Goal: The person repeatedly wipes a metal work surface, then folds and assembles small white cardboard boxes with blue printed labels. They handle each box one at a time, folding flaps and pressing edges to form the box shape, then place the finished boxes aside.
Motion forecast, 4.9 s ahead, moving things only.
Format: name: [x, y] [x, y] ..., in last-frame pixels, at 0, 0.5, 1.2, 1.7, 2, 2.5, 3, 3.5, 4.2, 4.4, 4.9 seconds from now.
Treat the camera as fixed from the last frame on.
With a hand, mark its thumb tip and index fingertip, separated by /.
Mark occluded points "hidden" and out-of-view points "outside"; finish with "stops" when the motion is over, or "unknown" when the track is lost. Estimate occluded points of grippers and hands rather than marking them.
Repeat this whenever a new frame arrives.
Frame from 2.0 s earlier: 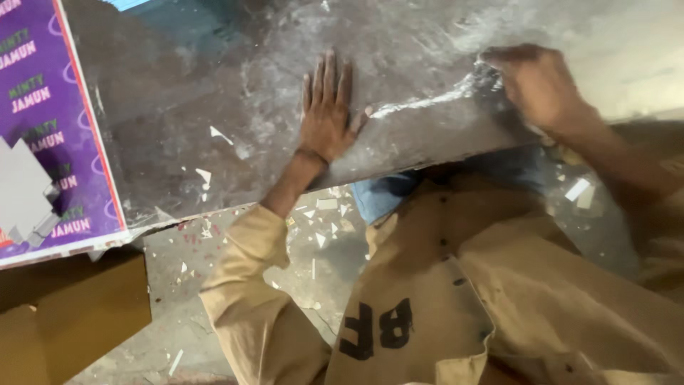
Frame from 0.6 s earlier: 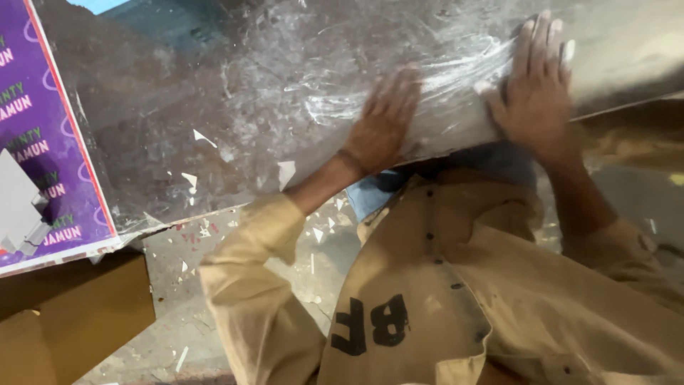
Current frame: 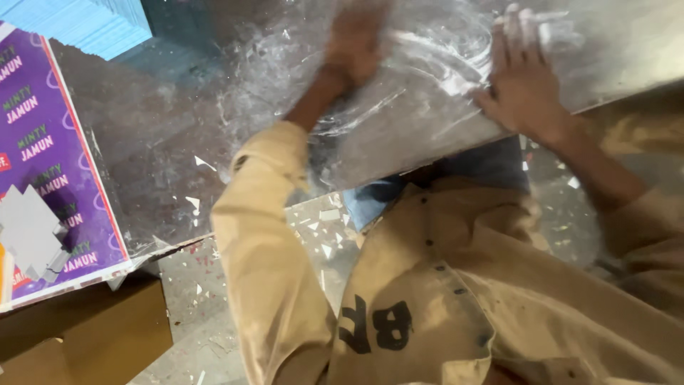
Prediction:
left hand: [392, 43]/[385, 1] [273, 121]/[244, 93] [308, 126]/[285, 83] [472, 134]/[501, 85] [434, 13]/outside [287, 121]/[265, 81] [256, 168]/[226, 141] [299, 167]/[268, 132] [363, 115]/[379, 83] [355, 104]/[397, 70] [381, 117]/[409, 67]
right hand: [470, 87]/[505, 32] [300, 50]/outside [419, 138]/[408, 89] [535, 58]/[582, 18] [536, 60]/[589, 11] [483, 99]/[491, 35] [342, 38]/[373, 40] [339, 207]/[311, 165] [381, 128]/[364, 77] [365, 151]/[348, 102] [385, 171]/[370, 124]

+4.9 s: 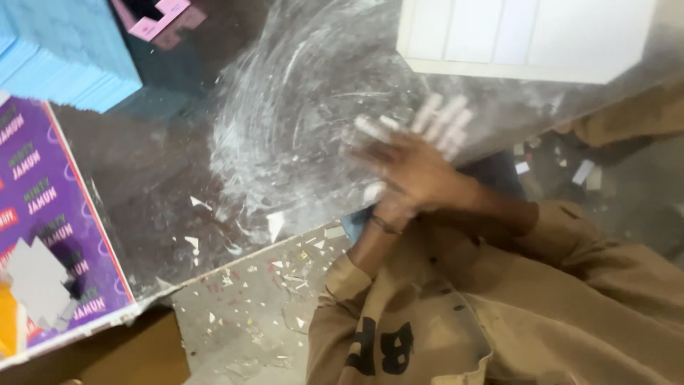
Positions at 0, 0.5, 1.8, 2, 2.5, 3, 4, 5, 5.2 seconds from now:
white cardboard cover with blue edges: [524, 30] [524, 30] [508, 87] [489, 83] [417, 85] [406, 91] [416, 97] stops
left hand: [362, 134]/[381, 84] [380, 112]/[390, 91] [520, 160]/[540, 112] [488, 124]/[506, 64] [384, 95]/[377, 48] [374, 98]/[367, 61] [346, 119]/[331, 91] [344, 132]/[334, 103] [340, 130]/[334, 104]
right hand: [374, 184]/[352, 143] [397, 153]/[384, 127] [593, 109]/[598, 98] [564, 93]/[571, 80] [485, 58]/[493, 31] [431, 60]/[423, 33] [438, 73]/[423, 41] [455, 82]/[465, 52] [378, 123]/[389, 94]

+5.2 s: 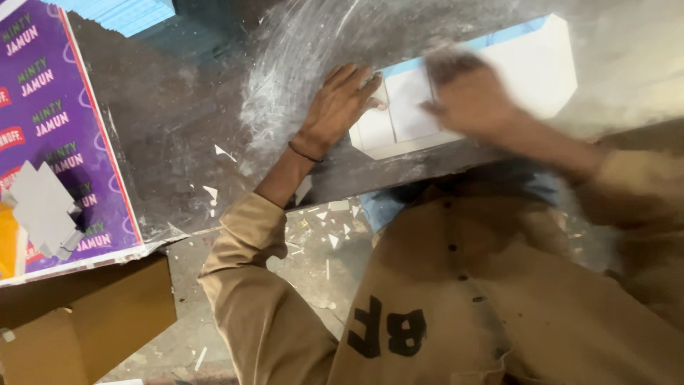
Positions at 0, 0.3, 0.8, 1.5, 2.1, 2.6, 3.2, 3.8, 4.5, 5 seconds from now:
white cardboard cover with blue edges: [462, 86] [461, 78] [458, 85] [459, 86] [570, 120] [462, 84] [434, 74] [446, 79] [454, 91] [452, 86]
left hand: [377, 104]/[376, 75] [379, 104]/[371, 75] [382, 111]/[374, 72] [396, 114]/[379, 64] [480, 184]/[479, 130] [434, 96]/[458, 5] [384, 94]/[379, 53] [396, 100]/[392, 55] [388, 118]/[383, 83] [365, 124]/[350, 95]
right hand: [420, 106]/[437, 76] [428, 97]/[450, 68] [401, 116]/[408, 73] [534, 72]/[567, 22] [551, 180]/[540, 177] [505, 69]/[505, 30] [483, 37]/[480, 7] [488, 52]/[477, 9] [527, 70]/[526, 38] [421, 110]/[428, 61]

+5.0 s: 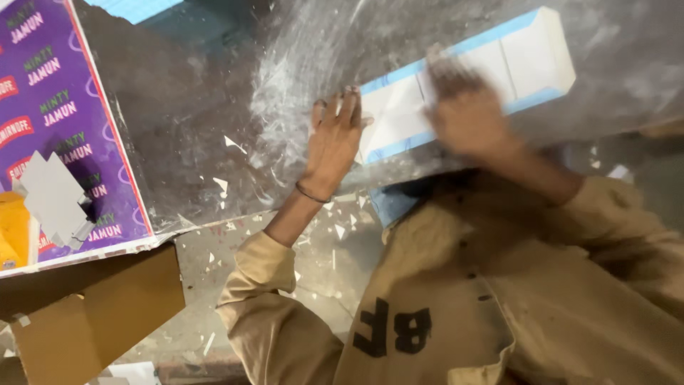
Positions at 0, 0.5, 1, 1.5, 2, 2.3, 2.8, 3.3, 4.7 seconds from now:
white cardboard cover with blue edges: [460, 88] [463, 98] [451, 107] [473, 105] [490, 93] [453, 95] [451, 87] [452, 90] [461, 104]
left hand: [370, 122]/[356, 92] [367, 124]/[358, 103] [381, 127]/[360, 82] [448, 137]/[425, 68] [443, 130]/[440, 123] [415, 30]/outside [406, 19]/outside [409, 26]/outside [406, 43]/[405, 12]
right hand: [427, 111]/[437, 61] [382, 133]/[380, 95] [506, 64]/[528, 24] [513, 187]/[495, 184] [513, 99]/[506, 78] [473, 85]/[472, 48] [466, 10]/outside outside [440, 52]/[455, 28]

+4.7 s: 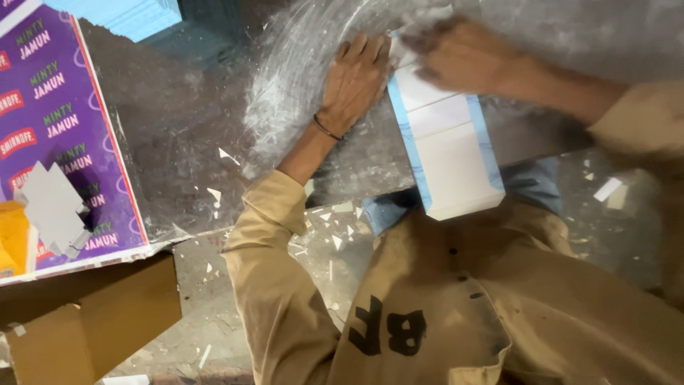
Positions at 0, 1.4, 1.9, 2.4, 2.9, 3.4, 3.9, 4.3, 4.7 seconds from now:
white cardboard cover with blue edges: [445, 123] [469, 100] [434, 101] [441, 110] [443, 118] [457, 125] [460, 125] [458, 123] [460, 130]
left hand: [389, 67]/[385, 38] [409, 103]/[386, 62] [402, 67]/[383, 43] [393, 52]/[386, 34] [396, 62]/[392, 38] [396, 78]/[398, 49] [393, 88]/[397, 59] [397, 89]/[391, 57] [396, 90]/[390, 58]
right hand: [421, 74]/[435, 50] [596, 174]/[555, 144] [470, 28]/[459, 2] [443, 29]/[441, 0] [442, 41]/[435, 15] [458, 53]/[442, 25] [413, 95]/[408, 49] [452, 71]/[460, 16] [421, 91]/[425, 37]

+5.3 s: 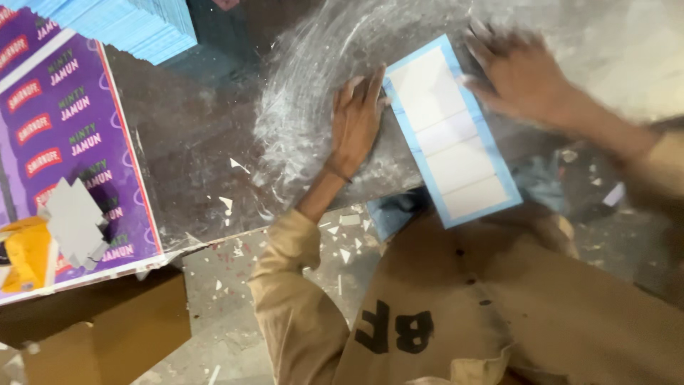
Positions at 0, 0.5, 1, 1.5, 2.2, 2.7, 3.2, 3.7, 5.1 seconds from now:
white cardboard cover with blue edges: [450, 130] [437, 147] [258, 149] [211, 161] [232, 165] stops
white cardboard cover with grey-brown strip: hidden [596, 98] [596, 98] [596, 98] outside [680, 71] [490, 108] [468, 114] [480, 108]
left hand: [389, 106]/[377, 70] [446, 226]/[403, 191] [236, 200]/[245, 201] [214, 192]/[191, 183] [641, 95]/[683, 35] [549, 111]/[580, 37] [433, 116]/[425, 71] [422, 115]/[421, 76] [413, 128]/[406, 96]
right hand: [470, 88]/[475, 39] [486, 216]/[491, 184] [431, 238]/[409, 209] [558, 176]/[555, 166] outside outside [553, 95]/[551, 74] [502, 78]/[493, 40] [516, 93]/[502, 61]

